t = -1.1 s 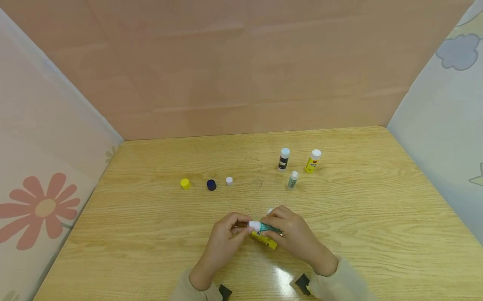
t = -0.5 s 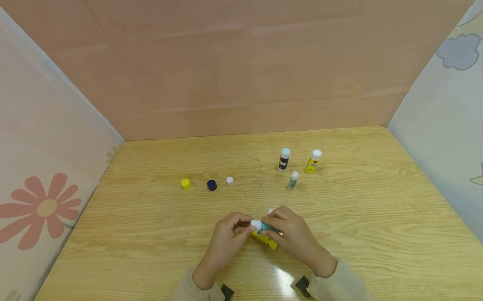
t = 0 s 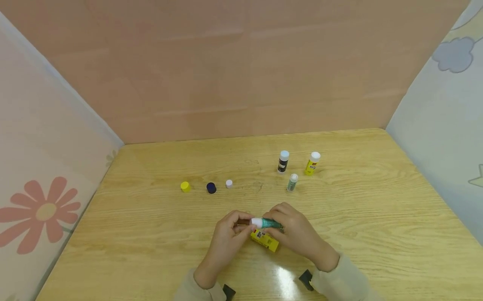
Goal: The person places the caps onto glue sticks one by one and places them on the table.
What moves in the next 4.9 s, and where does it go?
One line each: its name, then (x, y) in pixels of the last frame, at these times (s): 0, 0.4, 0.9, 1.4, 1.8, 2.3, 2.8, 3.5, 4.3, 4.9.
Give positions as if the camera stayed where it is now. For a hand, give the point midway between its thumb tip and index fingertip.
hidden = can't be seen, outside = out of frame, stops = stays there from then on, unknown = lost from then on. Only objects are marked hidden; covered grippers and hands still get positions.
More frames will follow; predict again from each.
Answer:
teal glue stick with white ends: (268, 223) (268, 223) (279, 217) (288, 215) (294, 215) (296, 216) (297, 218) (299, 219) stops
left hand: (259, 226) (259, 226) (255, 225) (251, 226) (244, 222) (227, 218) (223, 212) (224, 205) (230, 193) (232, 190)
right hand: (267, 230) (267, 229) (280, 222) (288, 219) (293, 219) (299, 220) (300, 224) (301, 225) (305, 218) (308, 199)

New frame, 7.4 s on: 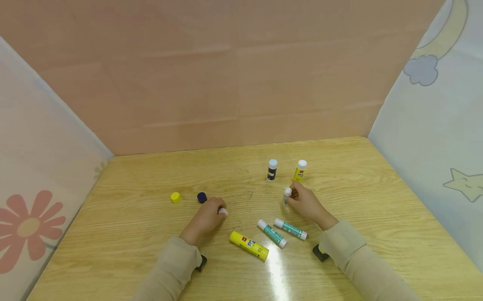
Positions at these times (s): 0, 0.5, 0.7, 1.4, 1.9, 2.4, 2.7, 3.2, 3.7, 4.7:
teal glue stick with white ends: (287, 196) (288, 197) (288, 198) (279, 205) (273, 214) (269, 222) (266, 223) (263, 224) stops
small white cap: (223, 212) (226, 215) (228, 215) (235, 214) (238, 214) (242, 215) (243, 215) (244, 216) (246, 218) (250, 222)
left hand: (229, 215) (232, 218) (234, 218) (238, 213) (241, 214) (244, 215) (245, 216) (247, 217) (249, 219) (252, 223)
right hand: (292, 198) (292, 196) (290, 196) (279, 206) (274, 215) (267, 224) (264, 227) (263, 229) (263, 230) (264, 233)

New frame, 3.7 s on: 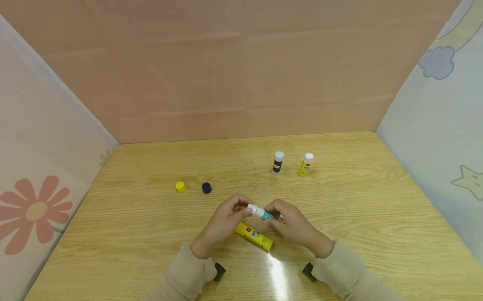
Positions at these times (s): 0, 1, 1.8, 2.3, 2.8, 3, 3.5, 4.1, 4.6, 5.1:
teal glue stick with white ends: (267, 216) (269, 219) (267, 220) (267, 221) (267, 222) (266, 222) (262, 220) (257, 218) (254, 217) (253, 217)
small white cap: (252, 209) (255, 213) (255, 215) (254, 216) (254, 217) (254, 218) (250, 216) (245, 213) (243, 214) (242, 214)
left hand: (255, 210) (258, 213) (257, 216) (258, 218) (258, 219) (257, 219) (253, 216) (249, 213) (235, 211) (213, 204)
right hand: (268, 221) (269, 224) (267, 225) (266, 226) (264, 227) (262, 227) (259, 224) stops

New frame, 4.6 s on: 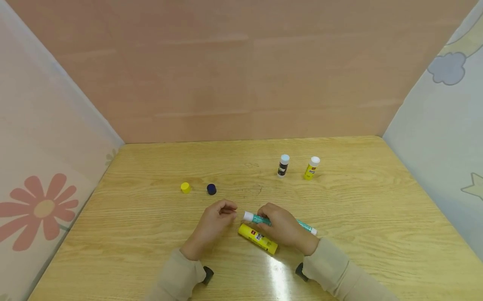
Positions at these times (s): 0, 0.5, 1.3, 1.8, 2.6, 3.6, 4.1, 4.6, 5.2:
yellow cap: (185, 187) (185, 187) (188, 191) (188, 188) (187, 191) (186, 198) stops
left hand: (240, 214) (219, 206) (197, 194) (194, 191) (192, 193) (189, 200) stops
right hand: (262, 225) (260, 226) (260, 224) (256, 222) (253, 224) (253, 225) (256, 219) (271, 207) (289, 202)

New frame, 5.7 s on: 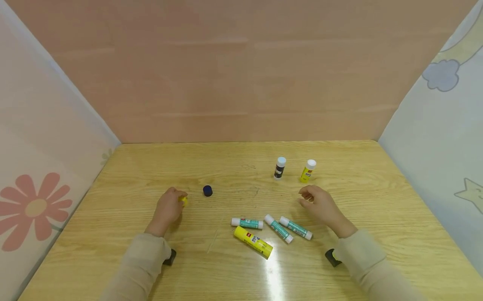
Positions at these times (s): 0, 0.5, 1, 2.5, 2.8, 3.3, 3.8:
yellow cap: (184, 200) (184, 200) (189, 201) (203, 204) stops
left hand: (186, 201) (185, 201) (190, 201) (205, 206) stops
right hand: (304, 199) (310, 191) (313, 185) (317, 177) (315, 175) stops

